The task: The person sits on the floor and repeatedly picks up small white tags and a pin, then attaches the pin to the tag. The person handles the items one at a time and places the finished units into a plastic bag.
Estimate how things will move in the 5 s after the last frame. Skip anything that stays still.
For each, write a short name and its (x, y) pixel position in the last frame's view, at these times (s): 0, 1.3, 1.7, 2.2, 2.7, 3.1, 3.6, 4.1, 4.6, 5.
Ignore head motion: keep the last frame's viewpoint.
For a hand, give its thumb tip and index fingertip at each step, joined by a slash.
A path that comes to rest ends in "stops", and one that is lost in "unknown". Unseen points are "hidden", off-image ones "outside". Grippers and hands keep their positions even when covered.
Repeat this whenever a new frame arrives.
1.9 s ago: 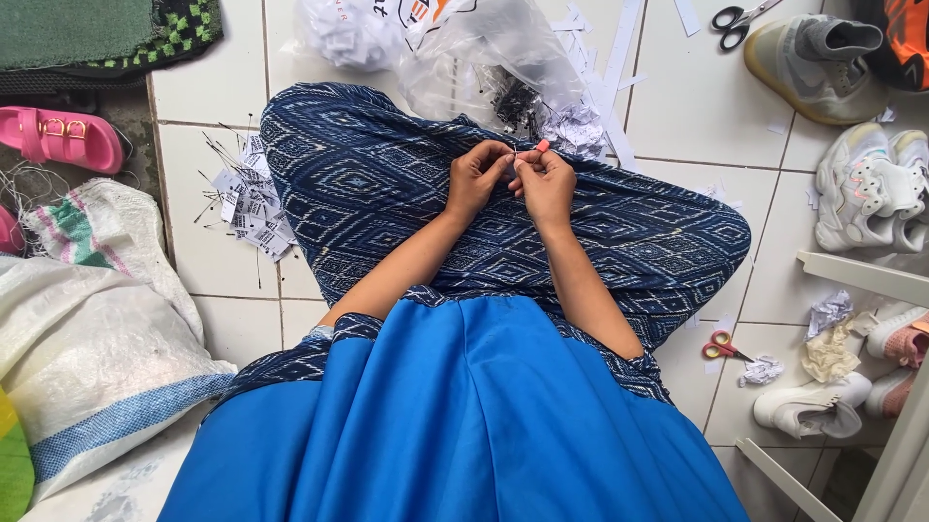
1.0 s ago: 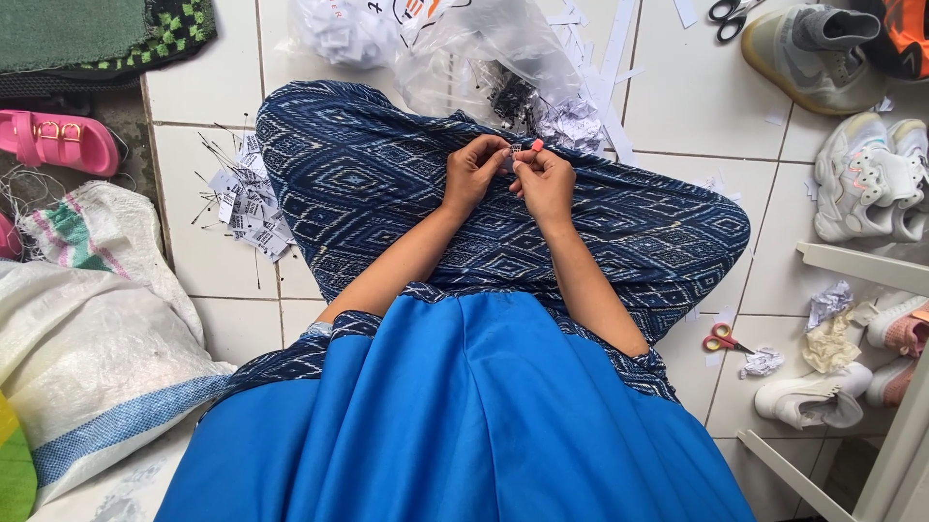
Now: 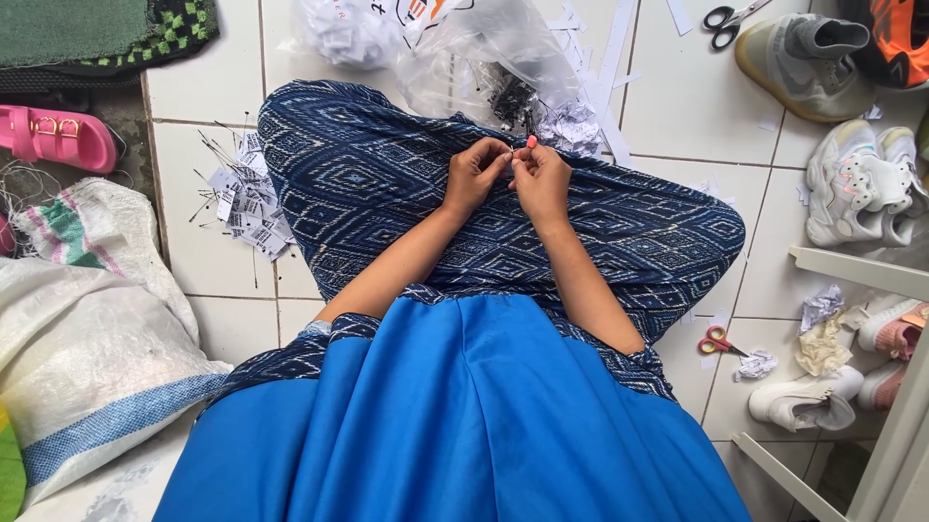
pin with pink head: (530, 144) (642, 128) stops
right hand: (517, 160)/(514, 158) (572, 132)/(570, 129) (570, 130)/(564, 126) (579, 106)/(570, 103) (539, 113)/(532, 110) (589, 119)/(576, 113) (533, 160)/(523, 165) (525, 174)/(515, 173) (521, 164)/(516, 169) (523, 159)/(518, 163)

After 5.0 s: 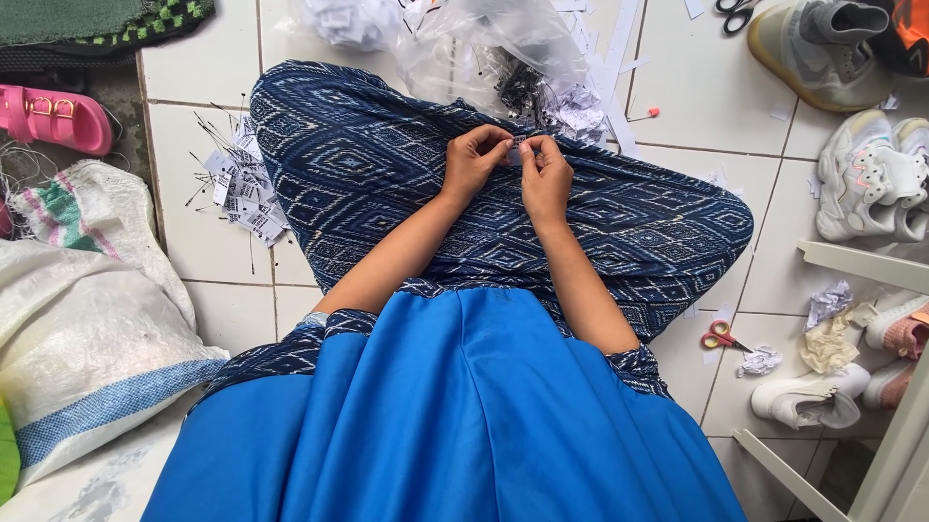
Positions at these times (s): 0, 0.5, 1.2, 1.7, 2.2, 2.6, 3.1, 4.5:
left hand: (513, 141)/(513, 137) (513, 142)/(513, 138) (512, 142)/(513, 138) (512, 141)/(513, 139) (513, 141)/(513, 137) (514, 144)/(515, 140) (513, 146)/(514, 140) (503, 122)/(498, 81)
right hand: (525, 144)/(520, 149) (523, 138)/(522, 145) (522, 142)/(520, 144) (520, 139)/(514, 142) (527, 143)/(522, 139) (530, 146)/(525, 148) (523, 147)/(519, 149) (545, 158)/(536, 153)

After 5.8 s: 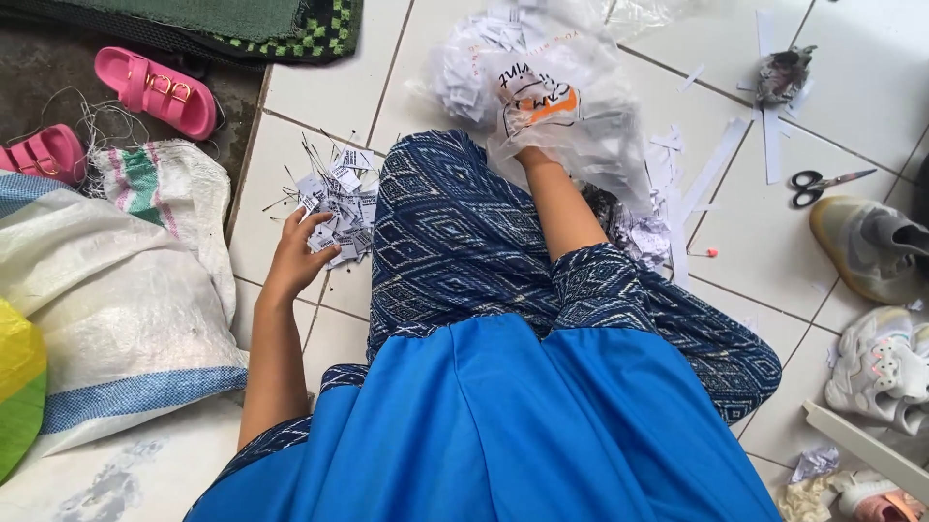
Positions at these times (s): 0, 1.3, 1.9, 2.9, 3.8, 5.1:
small white printed tag: hidden (593, 230) (581, 244) (584, 238) (585, 257) (576, 260)
pin with pink head: (707, 254) (707, 254) (700, 254) (715, 251) (609, 260) (599, 246)
clear plastic bag with orange logo: (537, 94) (580, 192) stops
left hand: (337, 248)/(330, 214) (575, 245)/(569, 208) (587, 239)/(592, 227) (581, 237)/(588, 218) (586, 246)/(591, 238) (581, 249)/(584, 248)
right hand: (516, 121)/(522, 131) (598, 244)/(608, 233) (685, 252)/(696, 250) (697, 248)/(709, 246) (600, 260)/(596, 259) (588, 252)/(588, 252)

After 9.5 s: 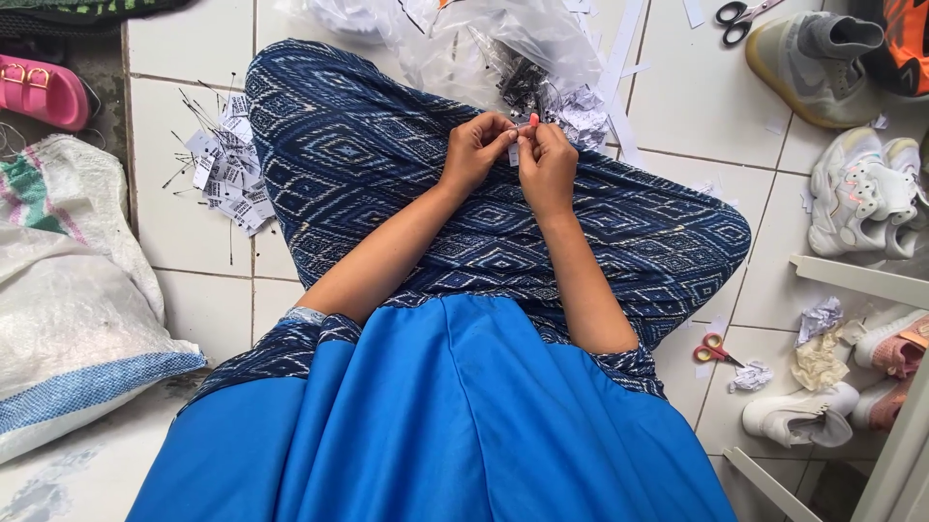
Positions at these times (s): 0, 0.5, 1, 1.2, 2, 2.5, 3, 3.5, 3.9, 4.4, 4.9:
small white printed tag: (514, 149) (516, 145) (510, 143) (512, 144) (516, 149) (514, 150) (512, 150) (514, 150) (529, 148) stops
pin with pink head: (531, 122) (657, 108) (642, 119) stops
right hand: (525, 138)/(522, 138) (633, 127)/(629, 120) (559, 117)/(569, 109) (549, 121)/(549, 116) (591, 109)/(588, 113) (568, 107)/(563, 107) (553, 125)/(556, 122) (573, 120)/(576, 114) (571, 139)/(576, 132) (537, 162)/(542, 151) (535, 136)/(539, 133)

